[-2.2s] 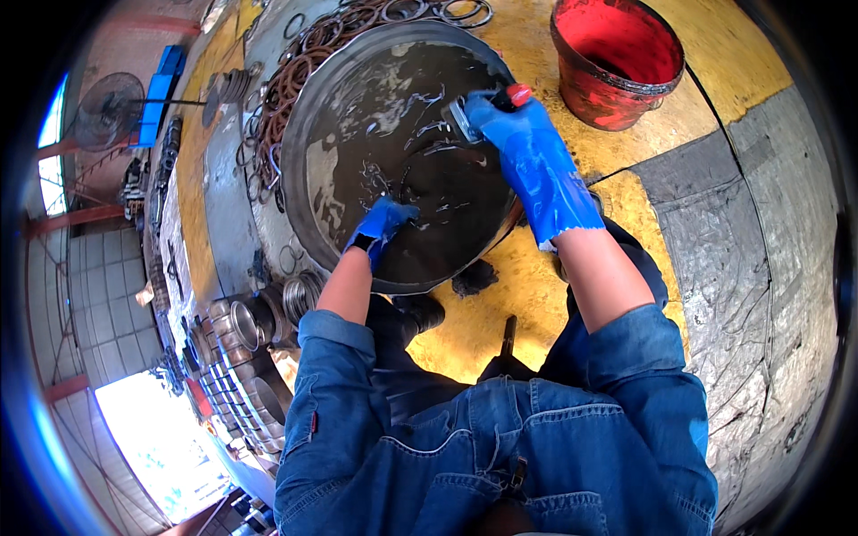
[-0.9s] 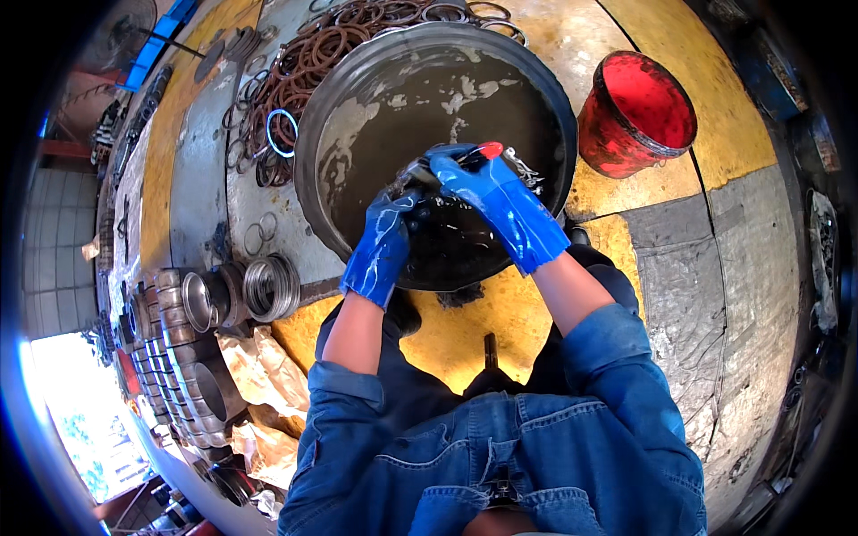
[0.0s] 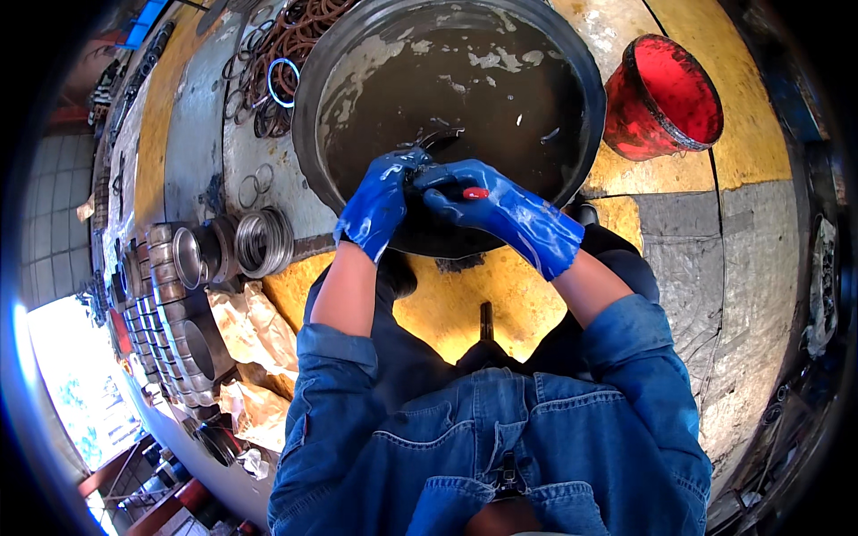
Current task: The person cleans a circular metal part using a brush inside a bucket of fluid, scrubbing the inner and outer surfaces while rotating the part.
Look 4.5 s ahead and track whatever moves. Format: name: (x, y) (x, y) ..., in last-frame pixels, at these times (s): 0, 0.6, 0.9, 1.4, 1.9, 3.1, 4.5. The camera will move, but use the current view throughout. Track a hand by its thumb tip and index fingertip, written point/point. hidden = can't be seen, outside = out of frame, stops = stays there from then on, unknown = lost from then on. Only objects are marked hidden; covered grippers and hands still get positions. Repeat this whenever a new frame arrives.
brush with red-tipped black handle: (449, 192) (477, 149) (461, 166) (517, 116) (505, 137) (469, 144) (474, 157)
large rusty metal ring: (424, 163) (409, 127) (388, 122) (417, 144) (419, 132) (430, 139) (431, 134)
left hand: (422, 175)/(433, 159) (363, 116)/(376, 118) (333, 117)/(358, 112) (367, 126)/(394, 129) (368, 125)/(400, 127) (400, 127)/(421, 132) (397, 125)/(425, 130)
right hand: (430, 200)/(420, 191) (456, 153)/(451, 150) (444, 163)/(443, 153) (511, 120)/(507, 114) (502, 124)/(495, 130) (466, 147)/(463, 135) (463, 161)/(463, 165)

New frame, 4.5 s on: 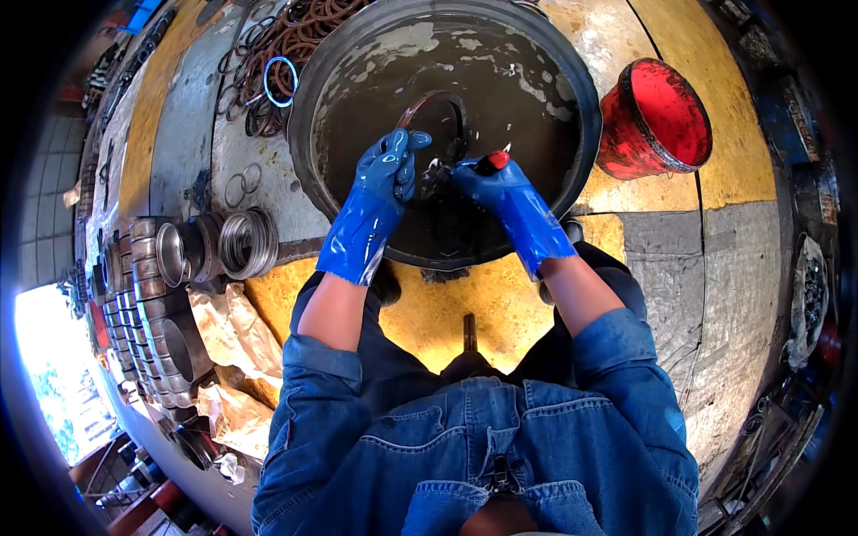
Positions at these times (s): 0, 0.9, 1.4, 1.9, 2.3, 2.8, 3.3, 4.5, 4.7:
brush with red-tipped black handle: (469, 170) (489, 134) (474, 178) (489, 129) (528, 132) (500, 149) (477, 166) (516, 151) (500, 163)
large rusty metal ring: (432, 145) (429, 157) (400, 136) (430, 150) (433, 158) (408, 120) (434, 152) (410, 127) (409, 130)
left hand: (399, 133)/(425, 141) (379, 140)/(411, 148) (343, 129)/(374, 130) (420, 164)/(420, 158) (413, 167)/(417, 152) (348, 134)/(367, 117) (432, 158)/(427, 108) (365, 131)/(372, 117) (362, 123)/(372, 120)
right hand: (459, 173)/(458, 178) (476, 137)/(468, 116) (466, 176)/(458, 170) (483, 125)/(476, 123) (531, 113)/(522, 111) (492, 132)/(480, 146) (474, 162)/(481, 155) (512, 137)/(508, 134) (496, 151)/(496, 160)

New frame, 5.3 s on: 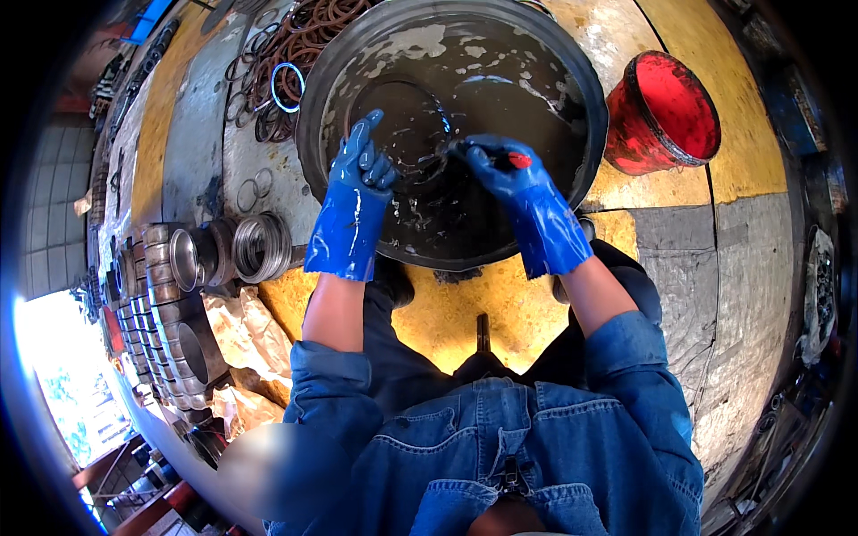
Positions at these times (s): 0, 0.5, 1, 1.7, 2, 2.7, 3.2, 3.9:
brush with red-tipped black handle: (491, 155) (499, 139) (479, 177) (467, 171) (456, 183) (506, 142) (503, 156) (490, 169)
large rusty metal ring: (398, 130) (431, 145) (426, 139) (432, 152) (431, 159) (437, 163) (428, 147) (426, 143)
left hand: (357, 131)/(378, 117) (398, 136)/(420, 129) (410, 135)/(421, 131) (408, 148)/(393, 132) (411, 144)/(417, 142) (409, 144)/(415, 136) (408, 141)/(413, 127) (406, 138)/(410, 120)
right hand: (472, 155)/(468, 143) (493, 141)/(481, 123) (460, 179)/(454, 177) (451, 182)/(447, 176) (455, 191)/(453, 182) (490, 125)/(486, 117) (498, 146)/(490, 153) (474, 170)/(473, 180)

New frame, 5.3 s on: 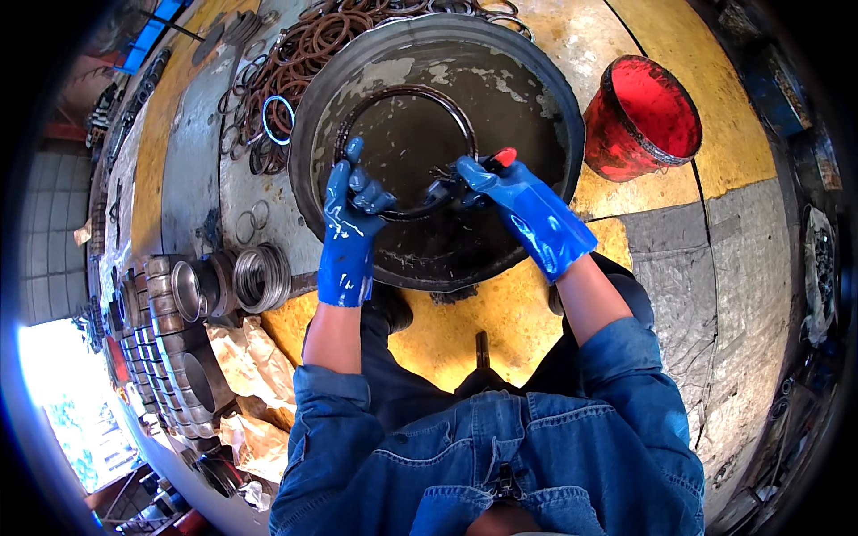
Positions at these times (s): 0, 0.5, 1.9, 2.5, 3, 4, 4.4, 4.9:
brush with red-tipped black handle: (472, 174) (465, 180) (495, 154) (487, 173) (497, 172) (468, 166) (468, 191) (484, 168)
large rusty metal ring: (405, 151) (436, 192) (405, 180) (409, 161) (406, 170) (415, 170) (418, 162) (413, 143)
left hand: (349, 162)/(364, 141) (430, 201)/(434, 174) (369, 168)/(376, 158) (379, 160)/(385, 145) (382, 164)/(383, 151) (400, 173)/(400, 158) (393, 169)/(396, 152) (375, 167)/(373, 148)
right hand: (467, 167)/(464, 175) (456, 195)/(458, 178) (471, 159)/(468, 149) (469, 173)/(466, 180) (478, 173)/(481, 166) (463, 165)/(458, 149) (452, 192)/(449, 192) (469, 163)/(468, 172)

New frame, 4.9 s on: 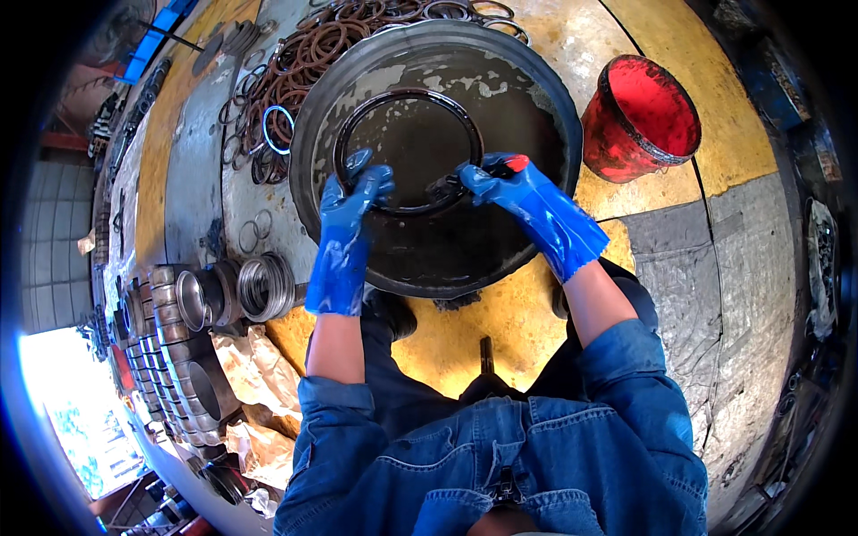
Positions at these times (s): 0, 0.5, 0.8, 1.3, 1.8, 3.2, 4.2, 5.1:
brush with red-tipped black handle: (480, 174) (484, 175) (476, 162) (489, 167) (469, 148) (458, 203) (458, 178) (452, 195)
large rusty metal ring: (409, 151) (433, 179) (409, 197) (412, 180) (404, 182) (398, 170) (413, 184) (417, 184)
left hand: (371, 177)/(369, 157) (418, 193)/(414, 179) (384, 180)/(387, 175) (394, 178)/(395, 164) (375, 180)/(382, 163) (376, 178)/(379, 160) (399, 187)/(402, 173) (402, 186)/(402, 173)
right hand: (464, 170)/(464, 179) (470, 174)/(472, 161) (456, 163)/(452, 155) (476, 169)/(472, 176) (455, 153)/(448, 135) (444, 210)/(439, 209) (458, 177)/(442, 158) (453, 203)/(451, 187)

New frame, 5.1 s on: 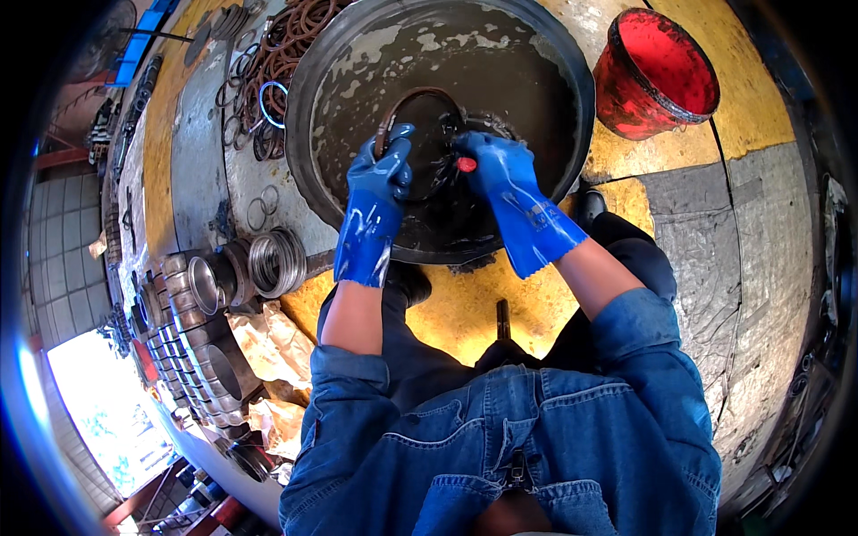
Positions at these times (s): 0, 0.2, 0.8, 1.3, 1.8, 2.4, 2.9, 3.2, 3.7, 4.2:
brush with red-tipped black handle: (460, 153) (487, 130) (465, 145) (479, 107) (487, 160) (535, 108) (526, 104) (549, 94) (531, 105) (514, 112)
large rusty metal ring: (421, 143) (396, 141) (407, 148) (415, 139) (389, 130) (391, 119) (418, 103) (439, 99) (430, 148) outside
left hand: (405, 146)/(404, 133) (374, 139)/(377, 126) (376, 146)/(387, 131) (390, 149)/(401, 138) (354, 123)/(383, 111) (437, 138)/(442, 134) (476, 161)/(468, 156) (480, 157)/(475, 152) (478, 208)/(468, 201) outside
right hand: (462, 162)/(459, 145) (481, 140)/(483, 133) (464, 143)/(458, 126) (490, 113)/(492, 105) (481, 149)/(480, 146) (528, 118)/(520, 113) (514, 109)/(509, 101) (522, 97)/(519, 90) (514, 104)/(513, 101) (495, 112)/(493, 108)

